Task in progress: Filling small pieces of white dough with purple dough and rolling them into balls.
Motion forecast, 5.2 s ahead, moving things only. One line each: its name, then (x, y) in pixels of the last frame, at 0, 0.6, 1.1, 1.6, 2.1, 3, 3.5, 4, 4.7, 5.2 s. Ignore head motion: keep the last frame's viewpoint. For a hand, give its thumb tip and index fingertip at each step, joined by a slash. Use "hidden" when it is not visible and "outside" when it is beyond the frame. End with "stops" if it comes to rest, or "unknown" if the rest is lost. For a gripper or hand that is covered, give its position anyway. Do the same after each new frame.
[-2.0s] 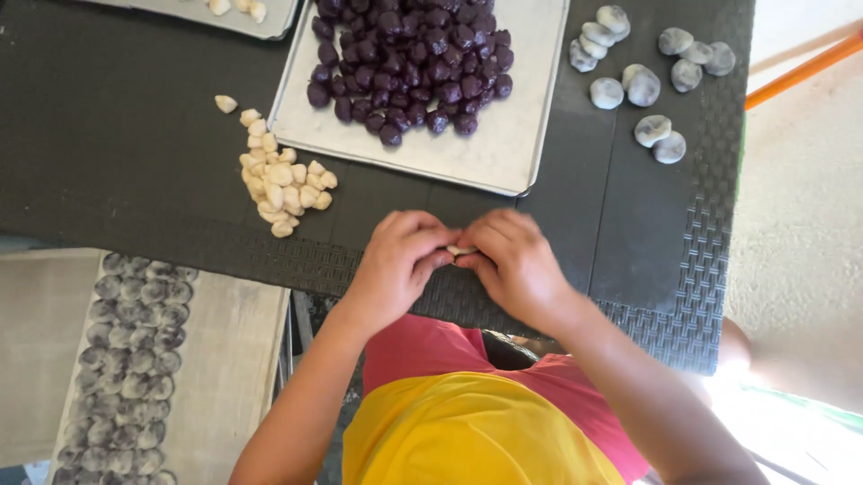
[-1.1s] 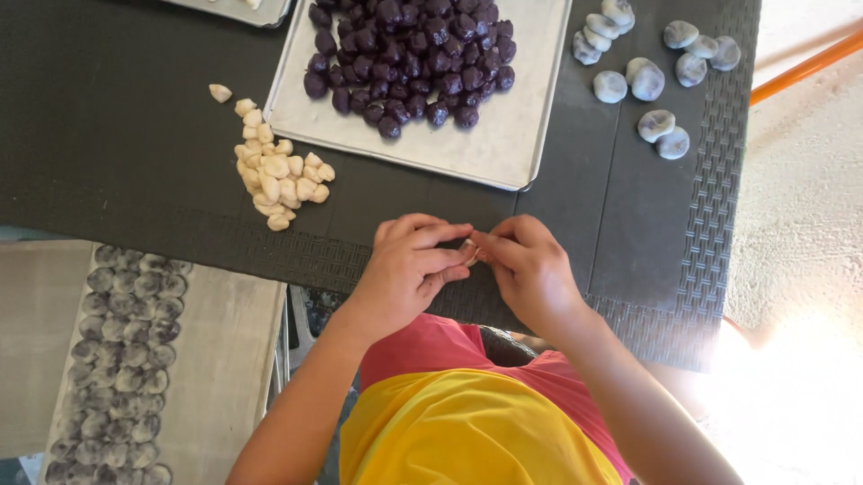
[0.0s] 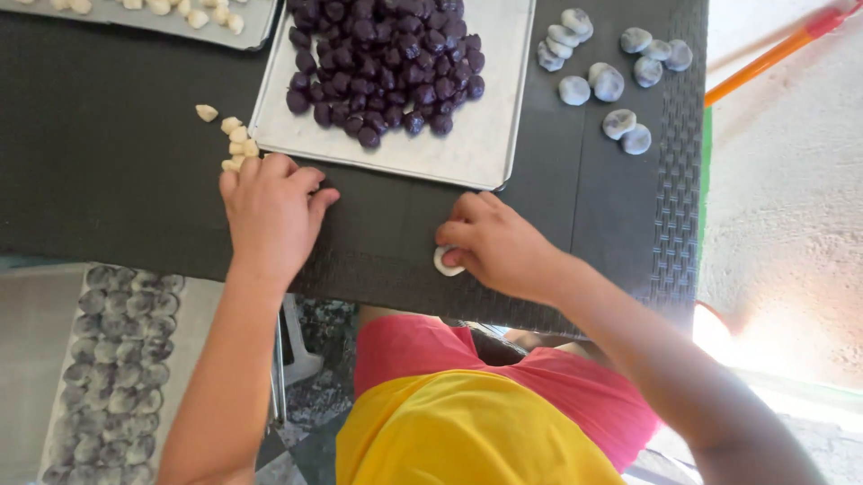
white dough piece: (448, 260) (607, 107) stops
white dough piece: hidden (453, 244) (447, 246) (446, 247) (450, 244) (455, 232) (454, 246) (452, 258) (597, 106) (602, 82)
purple dough ball: (441, 124) (441, 124) (441, 124) (444, 113) (451, 245) hidden hidden hidden hidden hidden
left hand: (331, 197)/(317, 184) (448, 242)/(448, 226) (456, 297)/(446, 236) (456, 297)/(458, 244) (451, 236)/(442, 236) (470, 244)/(455, 213) (454, 249)/(455, 229) (442, 269)/(437, 231) (313, 168)/(307, 164) (406, 231)/(411, 205)
right hand: (443, 262)/(445, 238) (459, 244)/(458, 224) (450, 285)/(449, 240) (448, 130)/(456, 100) (456, 262)/(456, 252) (469, 223)/(465, 222) (462, 250)/(457, 221) (450, 256)/(450, 223) (576, 140)/(583, 137) (449, 236)/(443, 220)

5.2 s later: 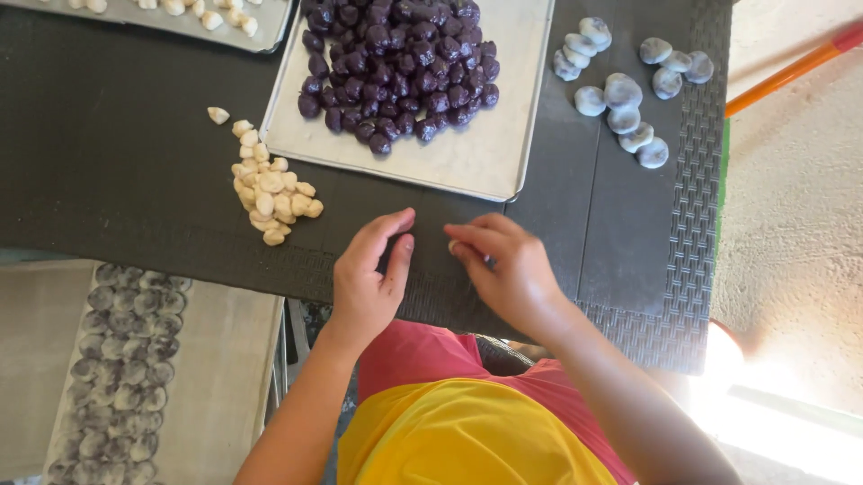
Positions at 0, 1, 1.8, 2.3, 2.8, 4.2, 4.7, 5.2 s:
white dough piece: (453, 247) (443, 255) (456, 264) (467, 248) (461, 259) (598, 112) stops
white dough piece: hidden hidden hidden hidden hidden (462, 241) (455, 263) (449, 257)
purple dough ball: (380, 144) (461, 242) (453, 274) (469, 246) hidden hidden hidden hidden
left hand: (411, 241)/(416, 215) (445, 243)/(446, 246) (439, 265)/(442, 251) (466, 256)/(459, 231) (461, 267)/(457, 234) (457, 249)/(458, 226) (462, 310)/(455, 243) (454, 307)/(459, 259)
right hand: (455, 246)/(449, 230) (459, 256)/(462, 229) (446, 283)/(452, 250) (471, 251)/(465, 239) (467, 264)/(466, 241) (474, 231)/(478, 218) (457, 294)/(456, 249) (489, 108)/(503, 95)

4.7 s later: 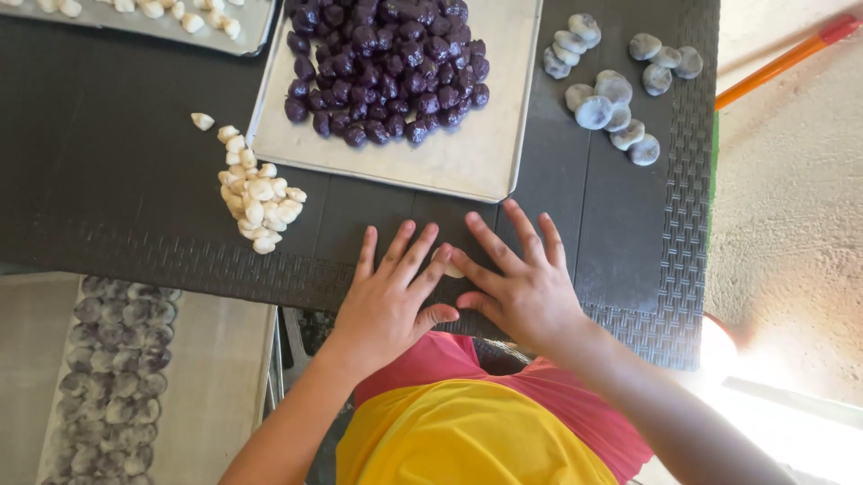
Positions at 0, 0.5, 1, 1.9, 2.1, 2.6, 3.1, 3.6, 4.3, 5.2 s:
white dough piece: (453, 267) (449, 258) (451, 257) (462, 253) (457, 250) (460, 265) (456, 266) (562, 136) (614, 88) (614, 88)
white dough piece: hidden hidden hidden hidden hidden hidden hidden (305, 209) (442, 246) (443, 252)
purple dough ball: (480, 94) (489, 97) (448, 263) hidden hidden hidden hidden hidden hidden hidden
left hand: (461, 313)/(452, 246) (453, 311)/(456, 261) (445, 255)/(441, 252) (475, 270)/(462, 236) (458, 267)/(451, 259) (460, 274)/(450, 240) (350, 250)/(348, 243) (302, 209)/(301, 200) (448, 293)/(441, 240) (453, 301)/(441, 246)
right hand: (455, 297)/(453, 252) (482, 108)/(496, 94) (451, 279)/(450, 263) (471, 245)/(464, 242) (457, 269)/(458, 251) (461, 265)/(459, 236) (455, 273)/(456, 239) (552, 175)/(565, 156) (444, 285)/(443, 251) (454, 108)/(457, 86)

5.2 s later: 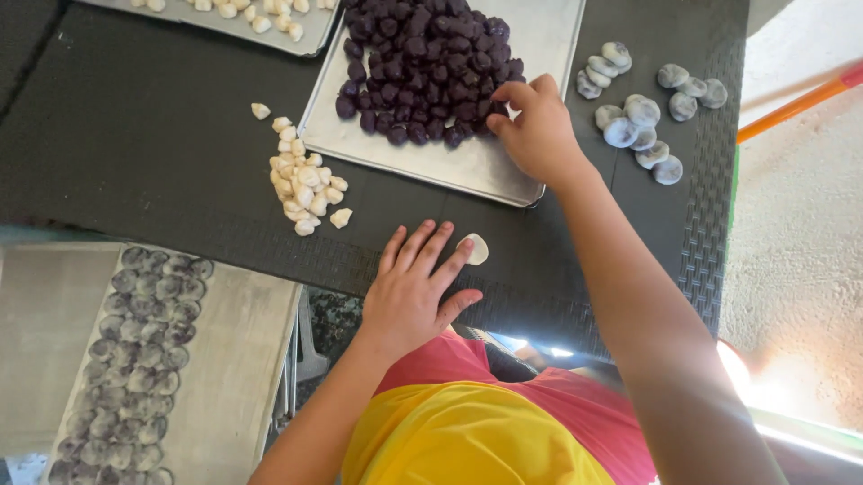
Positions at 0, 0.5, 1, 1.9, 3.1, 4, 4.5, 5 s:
white dough piece: (473, 249) (474, 252) (473, 255) (499, 248) (482, 266) (610, 87) stops
white dough piece: (341, 217) (341, 217) (341, 217) (341, 217) hidden hidden (480, 256) (484, 256)
purple dough ball: (498, 109) (540, 121) (476, 256) hidden hidden hidden hidden hidden
purple dough ball: hidden (523, 131) (512, 132) (512, 132) (512, 132) (512, 132) (512, 132) (500, 224)
left hand: (479, 295)/(472, 243) (482, 302)/(485, 251) (473, 247)/(468, 243) (509, 260)/(501, 226) (377, 234)/(377, 218) (473, 266)/(476, 221) (489, 308)/(492, 249) (482, 256)/(478, 250)
right hand: (492, 120)/(497, 101) (542, 130)/(540, 112) (481, 270)/(478, 259) (511, 243)/(503, 237) (481, 269)/(482, 234) (477, 252)/(479, 237) (507, 194)/(518, 170) (498, 241)/(498, 210)

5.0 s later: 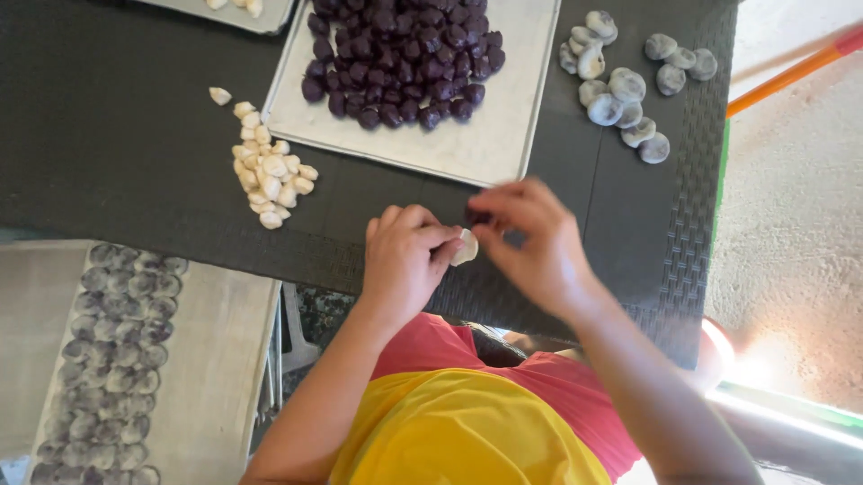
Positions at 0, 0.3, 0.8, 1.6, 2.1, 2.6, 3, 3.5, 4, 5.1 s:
white dough piece: (464, 247) (460, 251) (469, 250) (474, 249) (466, 257) (463, 259) (605, 61) stops
white dough piece: hidden hidden (273, 219) (273, 219) (273, 219) (272, 216) (411, 244) (454, 229) (452, 248) (455, 246)
purple dough ball: (476, 214) (466, 249) (470, 260) hidden hidden hidden hidden hidden hidden hidden
purple dough ball: hidden hidden hidden hidden hidden hidden (473, 94) (473, 94) (473, 94) (463, 245)
left hand: (461, 246)/(457, 240) (461, 248)/(452, 239) (460, 262)/(460, 240) (468, 253)/(472, 241) (464, 267)/(455, 230) (288, 221)/(262, 221) (406, 254)/(402, 238) (420, 240)/(425, 214) (458, 285)/(450, 229) (451, 242)/(447, 228)
right hand: (476, 231)/(474, 199) (471, 268)/(469, 244) (465, 272)/(469, 240) (480, 245)/(480, 219) (461, 253)/(472, 215) (464, 264)/(464, 245) (513, 201)/(516, 176) (456, 237)/(450, 223) (456, 265)/(452, 221) (462, 257)/(459, 242)

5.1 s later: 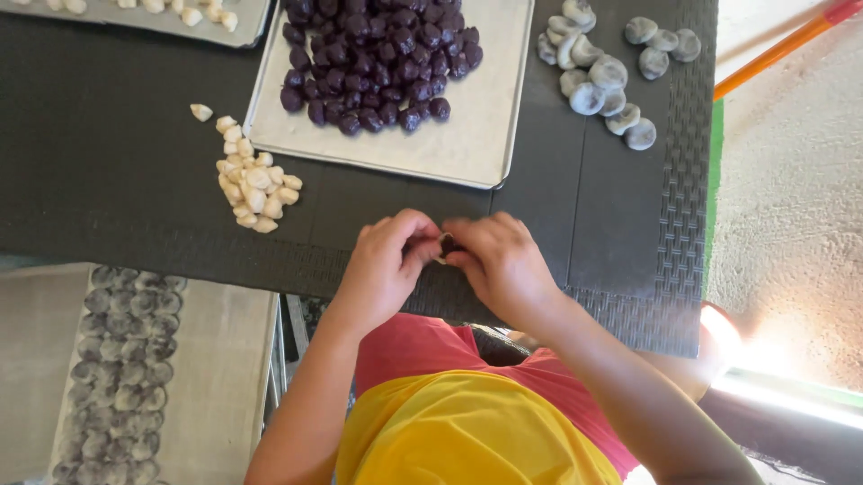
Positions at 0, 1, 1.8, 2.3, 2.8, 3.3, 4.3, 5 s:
white dough piece: (442, 248) (454, 238) (455, 262) (461, 261) (603, 37) stops
white dough piece: (201, 112) (201, 112) (201, 112) (197, 114) (440, 235) (449, 237) (449, 243) (465, 238)
purple dough ball: (440, 109) (440, 109) (440, 109) (440, 109) (440, 109) (440, 109) (452, 247) (465, 240)
left hand: (439, 243)/(433, 230) (454, 256)/(453, 245) (437, 263)/(430, 248) (188, 117)/(195, 104) (440, 251)/(437, 228) (450, 285)/(450, 229) (450, 234)/(445, 231) (453, 252)/(449, 214)
right hand: (450, 258)/(447, 243) (459, 253)/(460, 238) (450, 261)/(453, 220) (469, 250)/(475, 247) (441, 235)/(444, 218) (452, 270)/(450, 227) (452, 261)/(454, 242) (469, 243)/(472, 228)

